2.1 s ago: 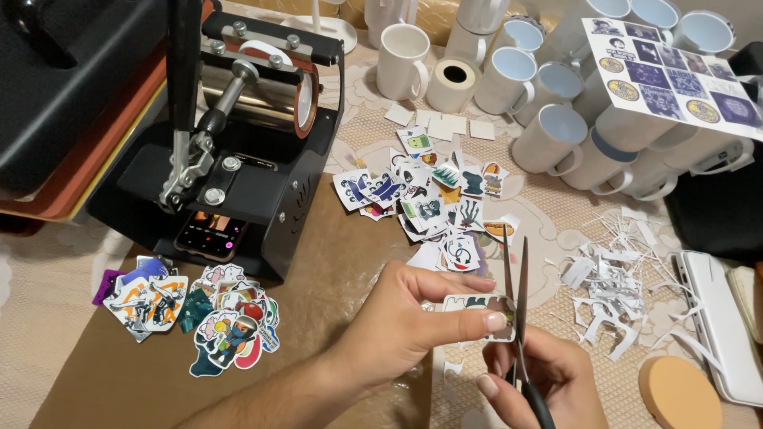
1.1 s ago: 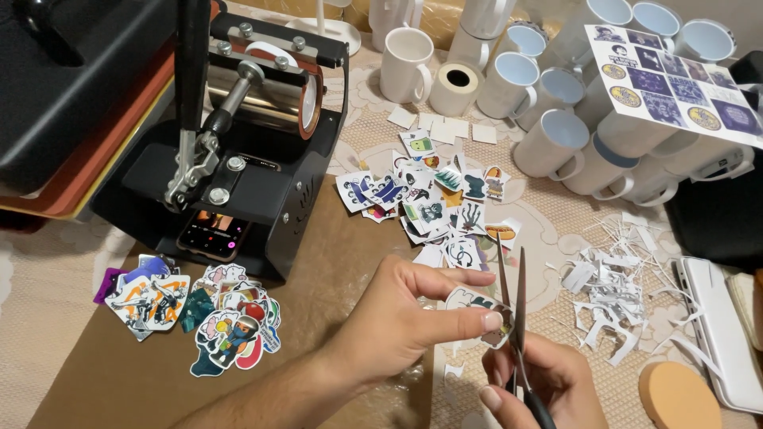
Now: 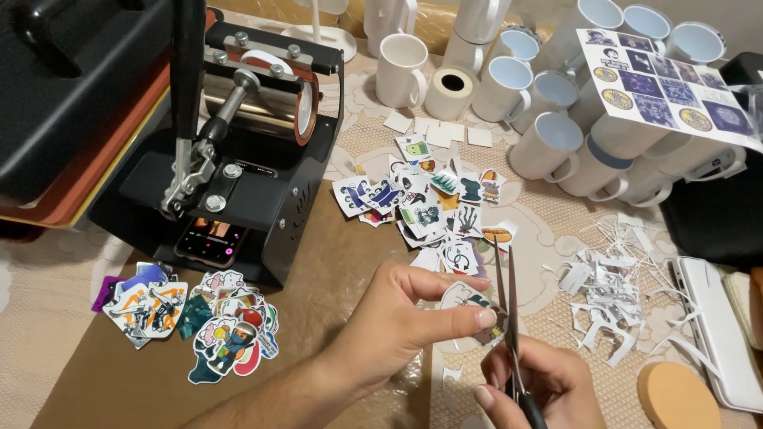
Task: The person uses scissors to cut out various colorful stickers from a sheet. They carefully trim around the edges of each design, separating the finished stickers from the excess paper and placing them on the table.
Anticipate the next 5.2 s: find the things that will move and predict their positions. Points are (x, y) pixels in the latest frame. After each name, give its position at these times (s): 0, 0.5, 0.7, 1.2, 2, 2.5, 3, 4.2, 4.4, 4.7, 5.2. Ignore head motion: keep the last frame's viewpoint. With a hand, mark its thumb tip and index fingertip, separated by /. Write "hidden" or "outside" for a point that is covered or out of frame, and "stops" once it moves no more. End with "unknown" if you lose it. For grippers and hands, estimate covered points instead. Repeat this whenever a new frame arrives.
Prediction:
left hand: (492, 319)/(490, 308) (487, 310)/(493, 297) (486, 307)/(486, 302) (480, 307)/(483, 300) (477, 304)/(481, 291) (481, 318)/(475, 320) (481, 316)/(476, 317) (486, 319)/(479, 319) (481, 310)/(471, 319) (478, 302)/(470, 309) (475, 296)/(474, 286)

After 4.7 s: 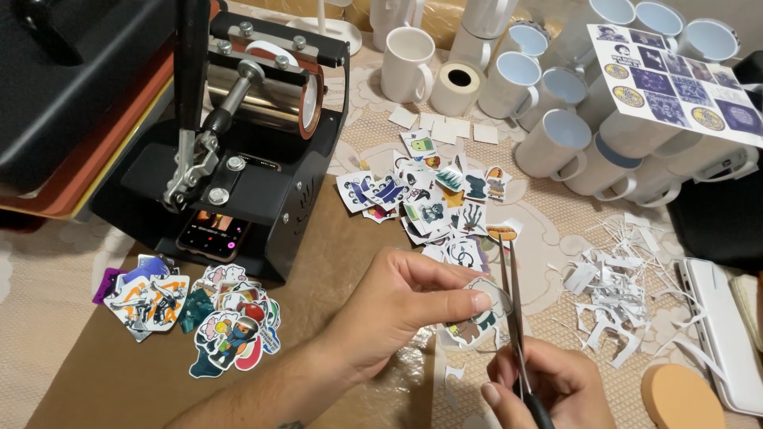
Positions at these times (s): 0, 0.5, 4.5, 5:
black-handled scissors: (516, 334) (515, 334) hidden (410, 372)
brown and green cartoon sticker: (479, 313) (478, 308) (228, 336) (218, 353)
left hand: (487, 301)/(478, 308) (483, 295)/(482, 284) (228, 343)/(217, 320) (382, 410)/(403, 394)

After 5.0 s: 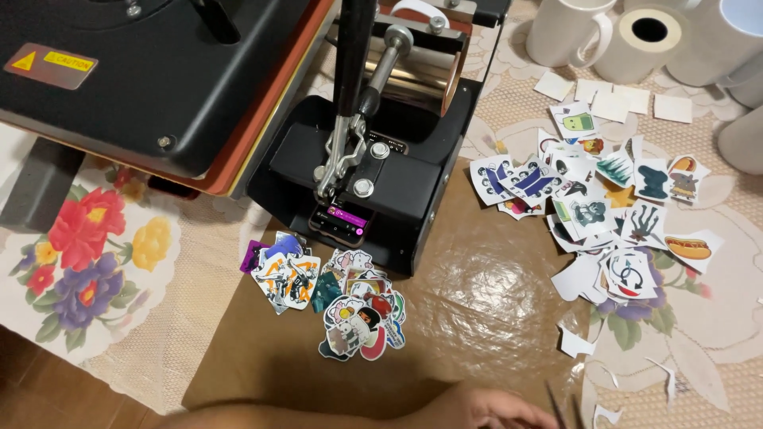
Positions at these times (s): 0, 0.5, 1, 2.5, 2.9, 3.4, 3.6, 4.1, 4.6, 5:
black-handled scissors: (563, 411) outside (503, 424) (496, 405) (493, 404) (491, 402) (491, 401) (489, 400) (479, 396) (478, 388)
thin white paper trimming: (669, 380) (669, 380) hidden (673, 373) (635, 390) hidden hidden hidden hidden hidden
curved white paper trimmings: (607, 416) (607, 416) (607, 416) (607, 416) (607, 416) (607, 416) (607, 416) (604, 428) outside outside
left hand: outside outside (494, 406)/(499, 409) (484, 386)/(492, 388) (484, 387)/(488, 389) (483, 386)/(487, 387) (483, 385)/(487, 387) (482, 385)/(486, 386) (470, 380)/(481, 380) (467, 374)/(479, 374)

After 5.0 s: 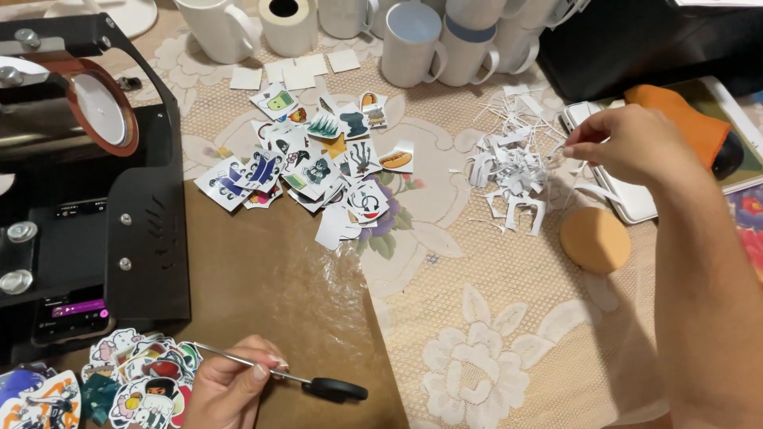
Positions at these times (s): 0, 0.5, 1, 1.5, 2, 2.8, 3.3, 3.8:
black-handled scissors: (280, 373) (307, 377) (383, 339) (393, 360) (388, 348) (387, 340) stops
left hand: (265, 368)/(275, 360) (293, 366)/(300, 364) (385, 322)/(380, 324) (282, 354)/(273, 332) (25, 347)/(45, 321) (54, 339)/(77, 310) (35, 350)/(55, 318) (61, 357)/(73, 318)
right hand: (565, 148)/(573, 152) (379, 400)/(358, 375) (402, 394)/(369, 351) (408, 411)/(382, 386) (400, 395)/(380, 375) (401, 387)/(382, 369) stops

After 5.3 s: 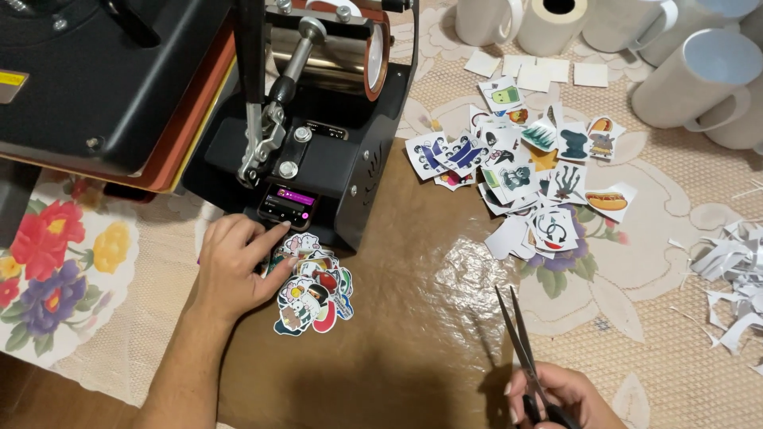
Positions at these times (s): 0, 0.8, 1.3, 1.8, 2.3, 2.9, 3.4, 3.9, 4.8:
black-handled scissors: (528, 369) (529, 373) (535, 372) (540, 371) (626, 328) (606, 325) (599, 327) (610, 321) (618, 322)
left hand: (295, 256)/(286, 226) (306, 279)/(302, 218) (313, 231)/(295, 217) (352, 373)/(351, 321) (503, 213)/(507, 219) (511, 196)/(514, 154) (541, 252)/(537, 238) (537, 247)/(538, 259) (555, 244)/(565, 246)

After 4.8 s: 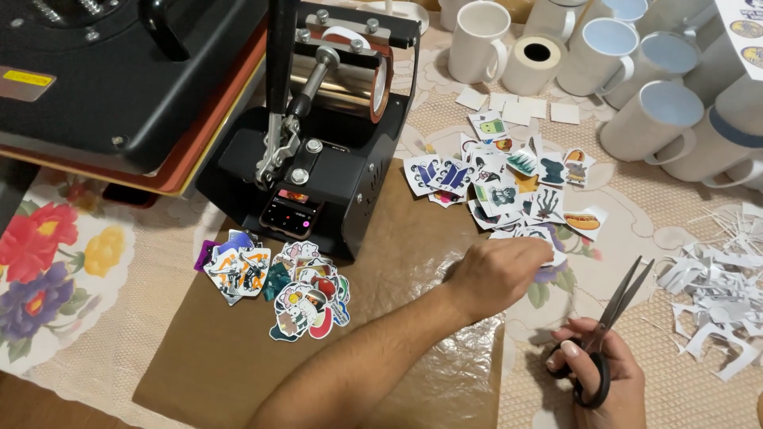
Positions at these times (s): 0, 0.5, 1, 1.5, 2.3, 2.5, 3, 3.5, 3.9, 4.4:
black-handled scissors: (597, 334) (585, 337) (590, 335) (587, 337) (588, 338) (575, 343) (576, 341) (563, 369) stops
white sticker with circular arrows: (542, 249) (515, 307) (532, 351) (529, 351) (540, 342) (538, 344) (534, 328) (523, 324) (544, 348) (546, 350)
left hand: (540, 256)/(549, 258) (505, 307)/(510, 290) (526, 353)/(539, 353) (523, 343)/(542, 332) (543, 372)/(547, 340) (538, 350)/(544, 341) (526, 333)/(530, 320) (537, 321)/(532, 330) (559, 349)/(545, 378) (558, 348)/(546, 375)
right hand: (569, 344)/(573, 323) (553, 351)/(558, 334) (552, 348)/(563, 339) (548, 347)/(561, 340) (545, 352)/(562, 344) (540, 357)/(561, 324) (542, 366)/(555, 343) (541, 407)/(535, 382) (530, 411)/(542, 408) (527, 401)/(543, 400)

